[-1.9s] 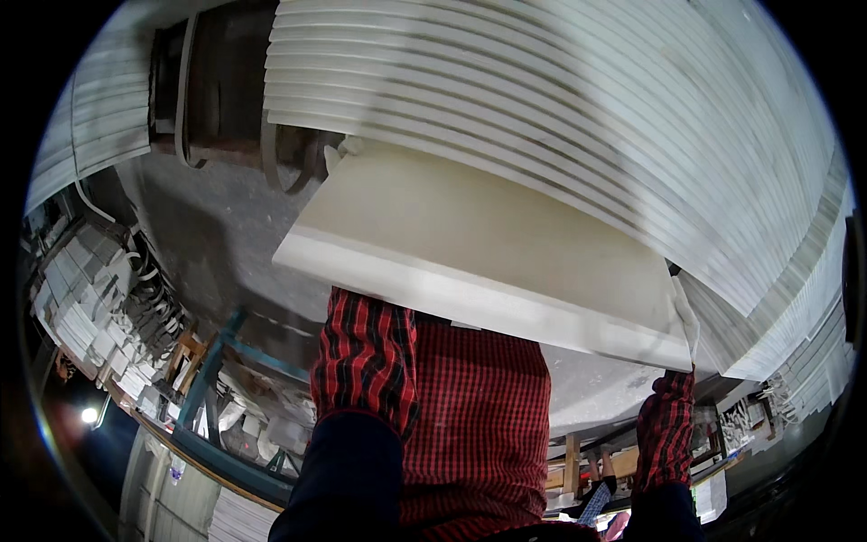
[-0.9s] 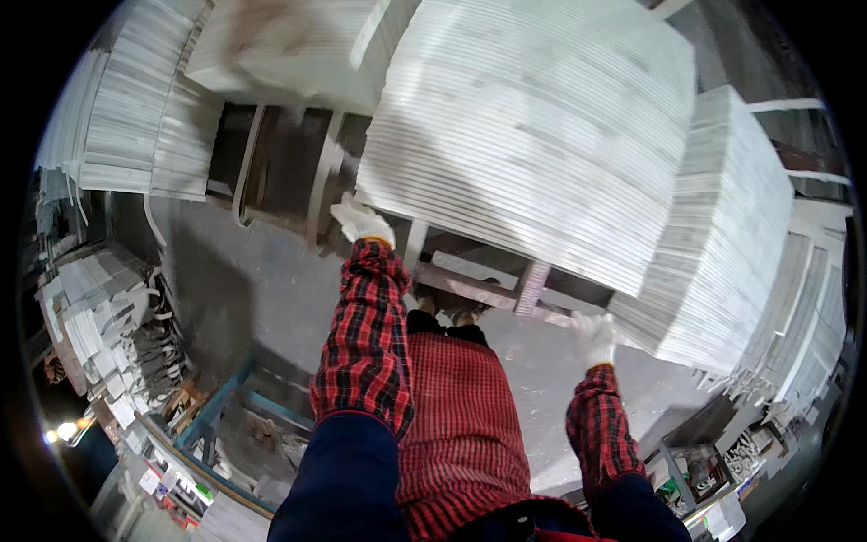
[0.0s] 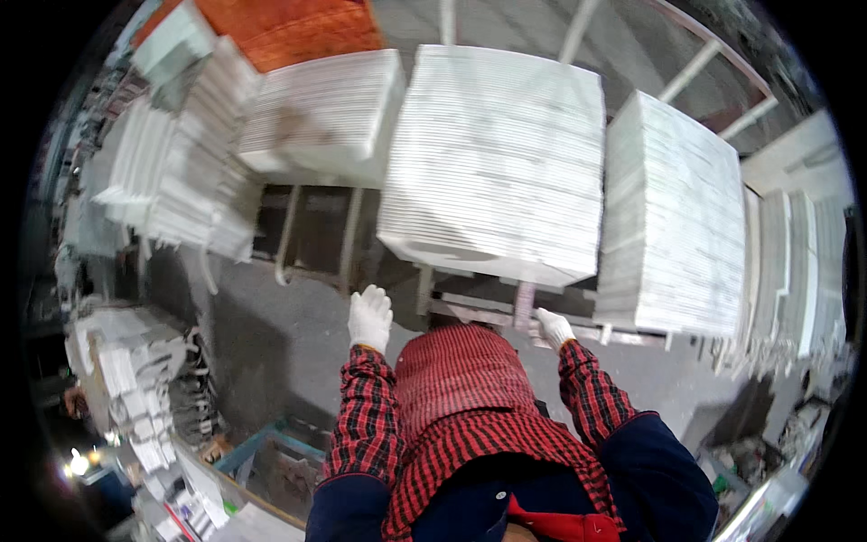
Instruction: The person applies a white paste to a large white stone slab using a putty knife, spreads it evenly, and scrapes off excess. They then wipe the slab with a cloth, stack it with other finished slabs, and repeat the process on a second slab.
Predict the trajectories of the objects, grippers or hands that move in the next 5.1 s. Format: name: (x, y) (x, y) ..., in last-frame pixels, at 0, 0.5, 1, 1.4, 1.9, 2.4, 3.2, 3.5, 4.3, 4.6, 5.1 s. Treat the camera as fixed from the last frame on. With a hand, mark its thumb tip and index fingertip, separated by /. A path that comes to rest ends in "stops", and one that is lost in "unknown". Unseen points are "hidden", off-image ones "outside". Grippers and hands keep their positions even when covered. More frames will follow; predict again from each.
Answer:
white stone slab with beige veins: (309, 168) (309, 168) (309, 168) (309, 168) (309, 168) (309, 172) (312, 182) (317, 208) (254, 269) (247, 265) (245, 317)
left hand: (356, 293)/(374, 284) (341, 325)/(357, 322) (279, 347)/(284, 340) (281, 345)/(289, 339) (249, 214)/(254, 212) (253, 170)/(249, 174) (249, 171)/(250, 175) (263, 189)/(264, 193) (162, 320)/(173, 315) (192, 344)/(204, 341) (211, 399)/(228, 394)
right hand: (538, 308)/(530, 315) (517, 302)/(518, 306) (426, 342)/(430, 333) (401, 307)/(409, 314) (377, 193)/(384, 196) (380, 169)/(399, 159) (392, 188)/(409, 181) (403, 204)/(410, 204) (360, 203)/(363, 202) (344, 133)/(347, 136) (265, 174)/(273, 171)

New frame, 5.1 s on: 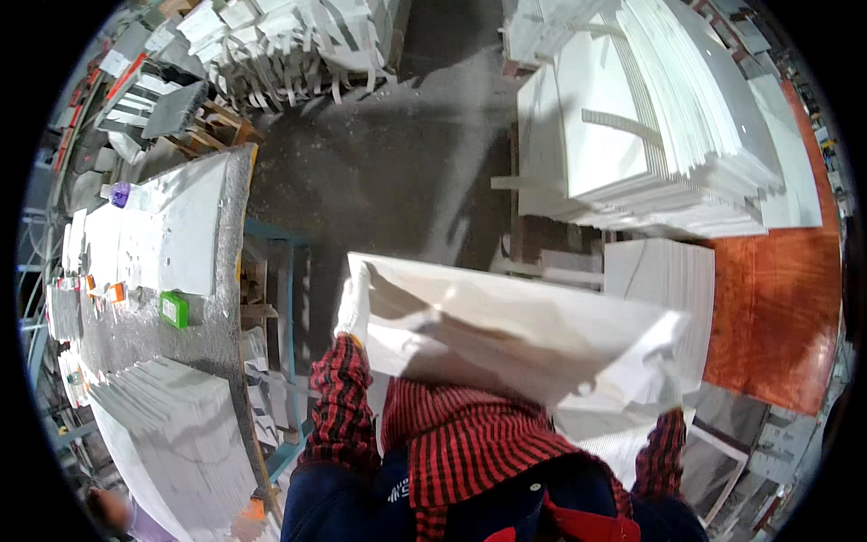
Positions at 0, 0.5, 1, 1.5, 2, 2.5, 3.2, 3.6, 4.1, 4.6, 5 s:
white stone slab with beige veins: (508, 336) (488, 252) (486, 143) (435, 76) (339, 36) (237, 47) (143, 134) (118, 184) (104, 212) (102, 217) (144, 223)
left hand: (359, 265)/(369, 276) (340, 205)/(342, 206) (338, 114)/(340, 119) (316, 73)/(316, 78) (246, 64)/(247, 68) (168, 102)/(168, 113) (102, 197)/(107, 220) (106, 244)/(114, 263) (109, 245)/(120, 255) (118, 243)/(128, 252) (117, 230)/(128, 240)
right hand: (653, 367)/(650, 360) (653, 285)/(632, 291) (655, 194)/(657, 193) (590, 77)/(596, 86) outside/(502, 1) outside (175, 62)/(183, 70) (113, 140)/(121, 148) (93, 208)/(101, 211) (94, 214)/(96, 214) (101, 196)/(104, 198)

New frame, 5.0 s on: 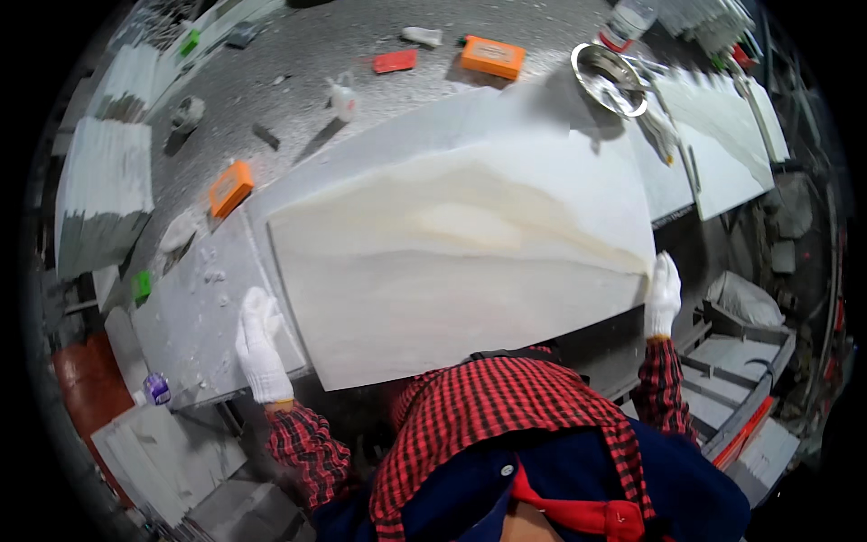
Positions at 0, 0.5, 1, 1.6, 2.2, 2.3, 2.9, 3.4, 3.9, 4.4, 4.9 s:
white stone slab with beige veins: (463, 255) (459, 250) (451, 228) (365, 250) stops
white wiping cloth: (180, 232) (180, 232) (180, 232) (180, 232) (184, 228) (185, 228) (168, 326) (203, 216) (195, 194) (202, 205) (182, 247)
clear bottle with purple label: (161, 389) (161, 389) (161, 389) (161, 389) (142, 407) (137, 413) (132, 384) stops
left hand: (232, 311)/(241, 293) (330, 368)/(344, 377) (331, 354)/(350, 357) (210, 386)/(187, 392) (169, 374)/(155, 386) (160, 385)/(147, 400) (159, 369)/(146, 379) (233, 347)/(196, 337) (207, 340)/(180, 337) (218, 336)/(193, 331) (220, 336)/(193, 328)
right hand: (659, 259)/(660, 253) (678, 251)/(666, 240) (681, 231)/(666, 226) (386, 243)/(391, 196) (187, 243)/(170, 231) (185, 235)/(177, 232) (175, 331)/(174, 335) (198, 239)/(199, 234) (188, 211)/(189, 201) (198, 221)/(201, 216) (189, 261)/(187, 260)

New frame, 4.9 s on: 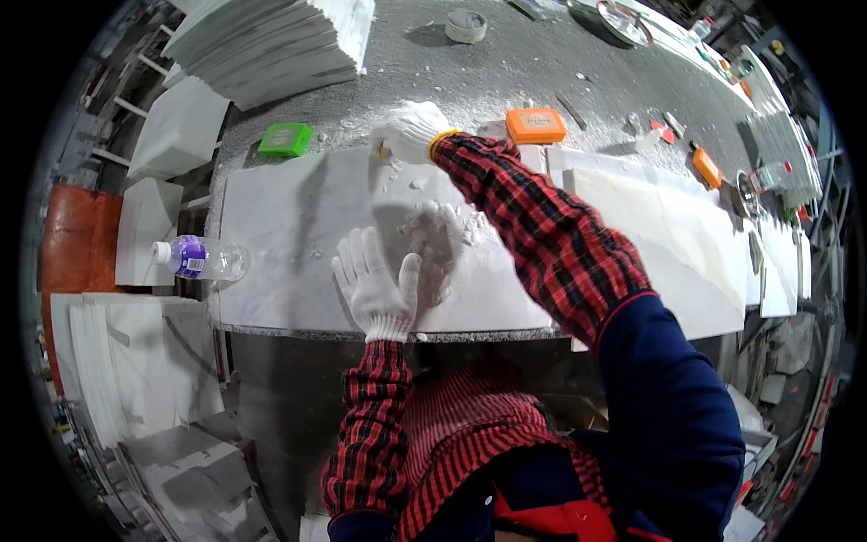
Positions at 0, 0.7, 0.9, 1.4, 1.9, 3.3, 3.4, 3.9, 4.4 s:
white wiping cloth: (390, 135) (670, 335) (637, 412) (623, 398) (620, 407) (612, 408) (592, 405) (503, 375) (534, 150)
cut-open white plastic jug with blue cap: hidden hidden hidden (634, 222) (634, 222) (498, 341) (475, 356) (422, 370) (402, 363)
left hand: (413, 256)/(366, 229) (471, 338)/(475, 308) (515, 413)/(529, 403) (596, 294)/(571, 279) (620, 217)/(590, 206) (463, 364)/(454, 341) (441, 387)/(431, 363) (391, 412)/(384, 395) (376, 401)/(363, 375)
right hand: (393, 155)/(385, 153) (697, 325)/(697, 306) (650, 413)/(654, 402) (619, 400)/(628, 394) (614, 410)/(616, 406) (615, 409)/(623, 399) (596, 405)/(603, 393) (501, 375)/(504, 369) (530, 150)/(523, 145)

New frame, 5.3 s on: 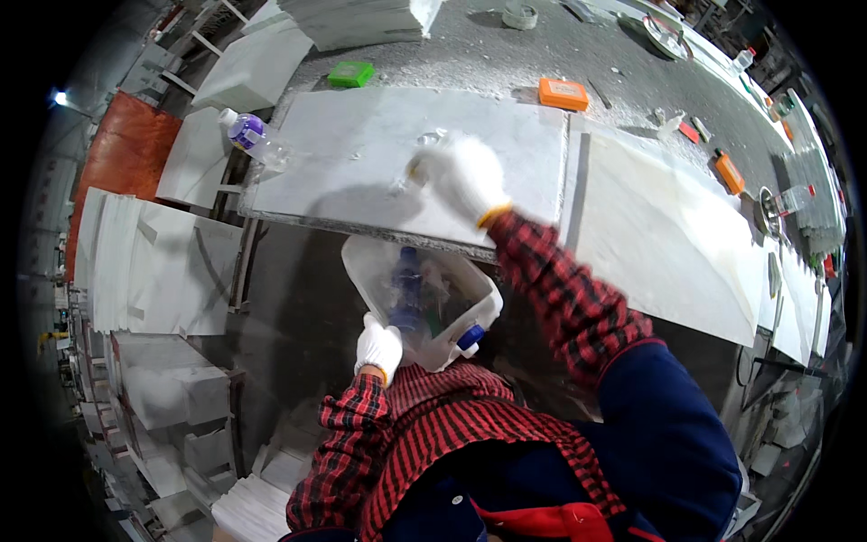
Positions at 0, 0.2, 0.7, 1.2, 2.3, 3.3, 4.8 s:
white wiping cloth: (431, 165) (478, 85) (383, 260) (482, 99) (335, 233) (332, 128) (411, 311)
cut-open white plastic jug with blue cap: (421, 298) (416, 302) (392, 309) (386, 300) (365, 291) (345, 285) (436, 302)
left hand: (389, 329)/(376, 319) (383, 335)/(369, 324) (367, 327)/(360, 320) (358, 334)/(349, 323) (338, 318)/(322, 311) (315, 317)/(301, 302) (392, 323)/(386, 302)
right hand: (425, 172)/(424, 168) (467, 83)/(465, 85) (382, 270)/(378, 267) (476, 96)/(476, 96) (333, 242)/(331, 242) (321, 136)/(321, 135) (410, 295)/(408, 291)

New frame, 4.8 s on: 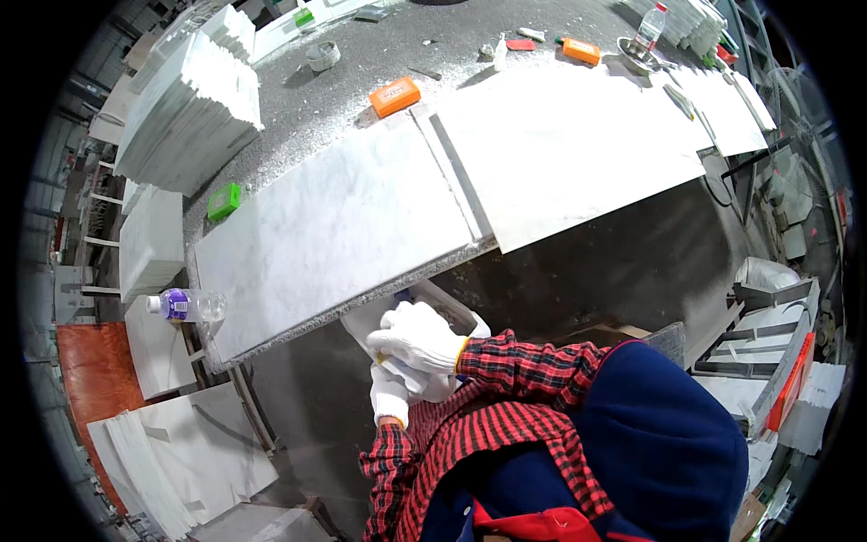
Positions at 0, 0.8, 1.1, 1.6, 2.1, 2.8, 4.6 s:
white wiping cloth: (393, 355) (405, 169) (430, 290) (357, 248) (316, 272) (552, 338) (614, 320)
cut-open white plastic jug with blue cap: (417, 332) (440, 332) (435, 334) (409, 343) (372, 360) (415, 340) (520, 174)
left hand: (394, 373)/(379, 360) (415, 372)/(399, 359) (418, 361)/(406, 348) (406, 377)/(395, 367) (371, 398)/(360, 395) (394, 371)/(386, 356) (534, 267)/(533, 265)
right hand: (383, 343)/(380, 341) (405, 164)/(394, 166) (429, 302)/(426, 304) (349, 240)/(348, 240) (311, 291)/(311, 289) (545, 338)/(552, 326) (612, 323)/(617, 314)

